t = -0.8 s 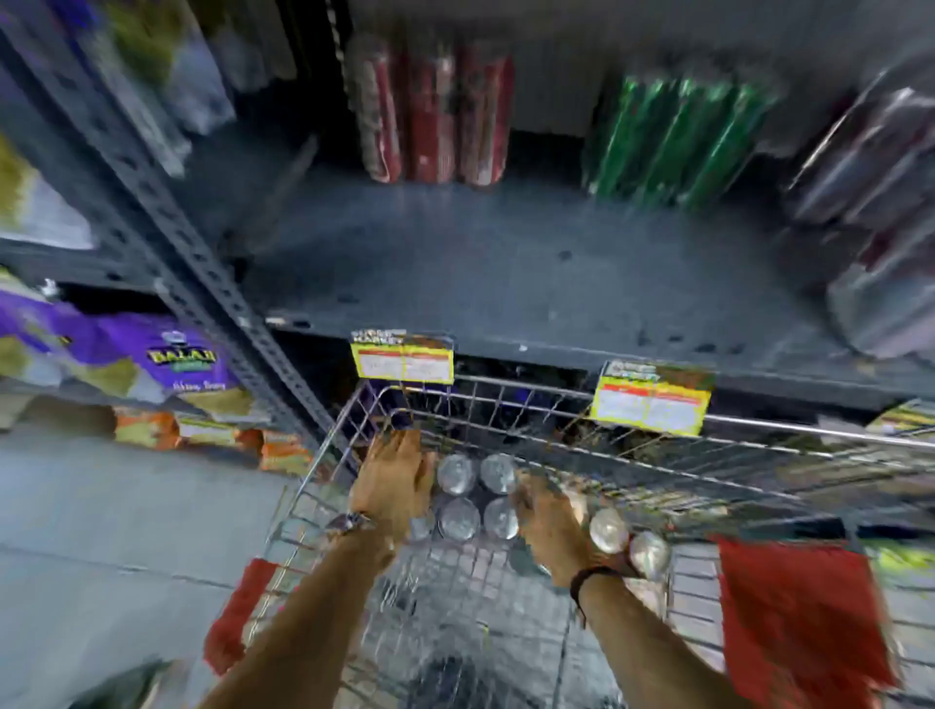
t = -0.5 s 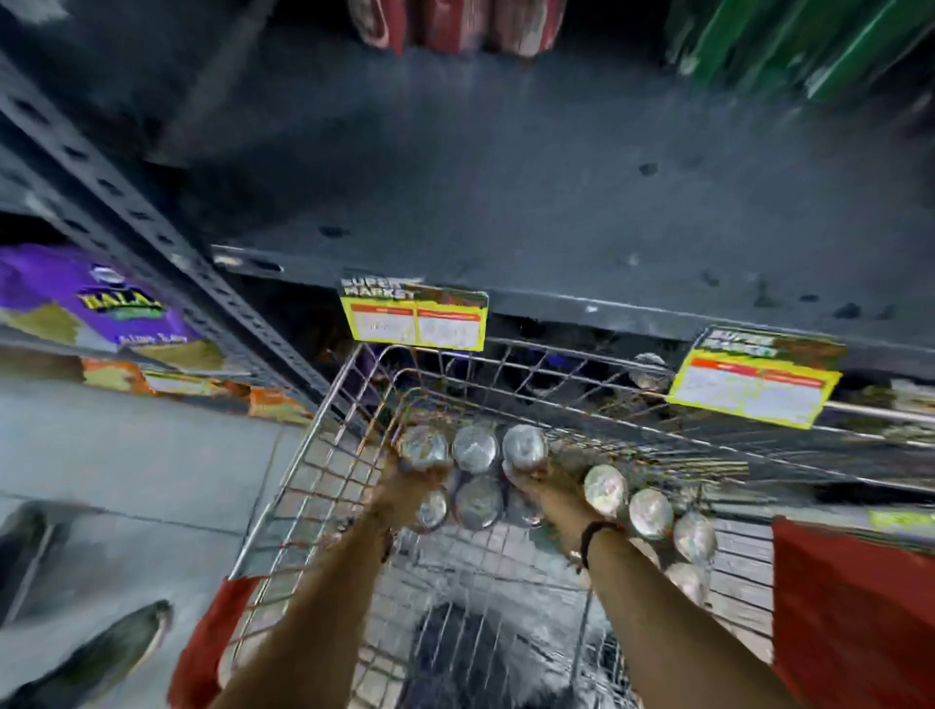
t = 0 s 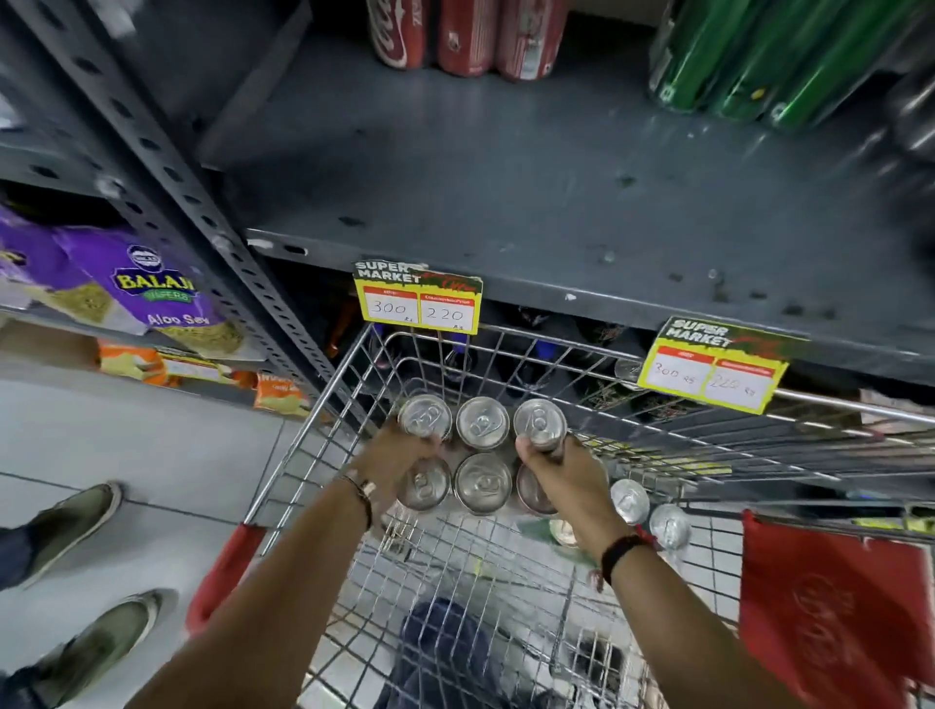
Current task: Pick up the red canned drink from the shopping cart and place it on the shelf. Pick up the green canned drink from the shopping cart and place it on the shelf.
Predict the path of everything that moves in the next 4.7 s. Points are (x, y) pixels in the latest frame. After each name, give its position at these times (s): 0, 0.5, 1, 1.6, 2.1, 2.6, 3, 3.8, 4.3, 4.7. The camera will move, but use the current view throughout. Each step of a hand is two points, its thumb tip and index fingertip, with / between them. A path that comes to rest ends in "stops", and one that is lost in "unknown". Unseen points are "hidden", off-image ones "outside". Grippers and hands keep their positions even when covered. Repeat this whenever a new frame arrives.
six-pack of red cola cans: (482, 458) (514, 325) (437, 60) (407, 97) stops
six-pack of green soda cans: (625, 523) (625, 523) (625, 523) (625, 523) (626, 522) (699, 528) outside (893, 112) (838, 172) (822, 176)
left hand: (439, 444)/(431, 434) (416, 225)/(387, 234) outside (598, 232)/(595, 176) (596, 503)/(574, 474) (650, 506)/(645, 498) (911, 301)/outside (890, 13)/(720, 100) (719, 279)/(676, 195) (711, 283)/(667, 227)
right hand: (517, 434)/(530, 457) (638, 237)/(646, 309) outside (708, 303)/(690, 309) (642, 535)/(659, 538) (747, 520)/(754, 530) outside outside (828, 294)/(895, 230) (810, 302)/(871, 246)

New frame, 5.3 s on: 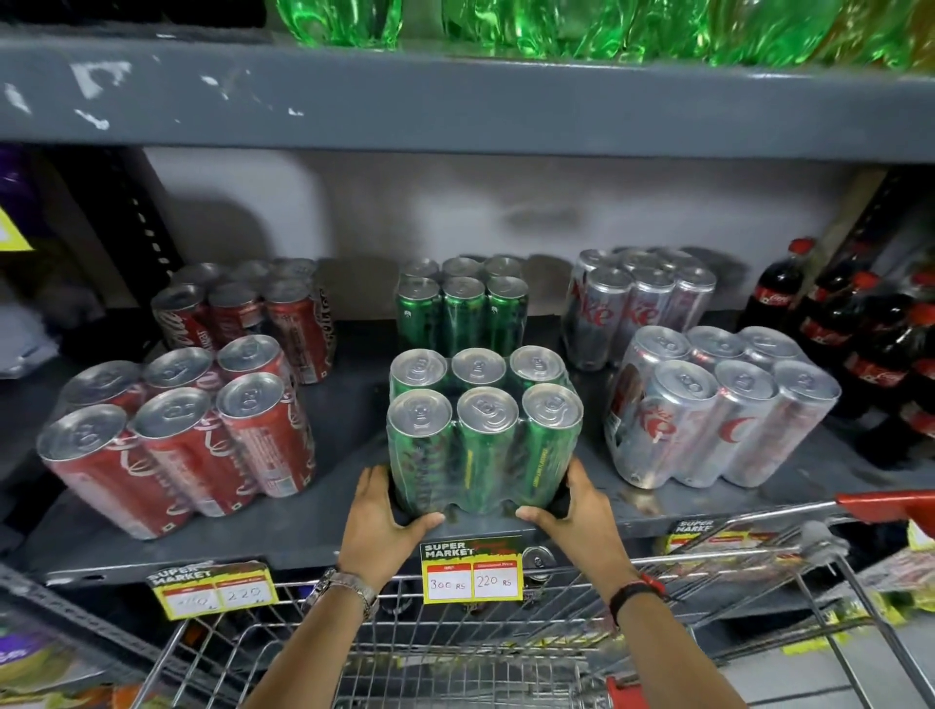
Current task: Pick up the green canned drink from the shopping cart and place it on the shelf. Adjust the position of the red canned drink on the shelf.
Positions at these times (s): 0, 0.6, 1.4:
six-pack of red cola cans: (181, 436) (202, 431) (196, 444)
left hand: (444, 511)/(411, 477) (185, 528)/(120, 485) (167, 532)/(139, 485)
right hand: (517, 514)/(543, 451) (252, 495)/(315, 421) (244, 524)/(290, 476)

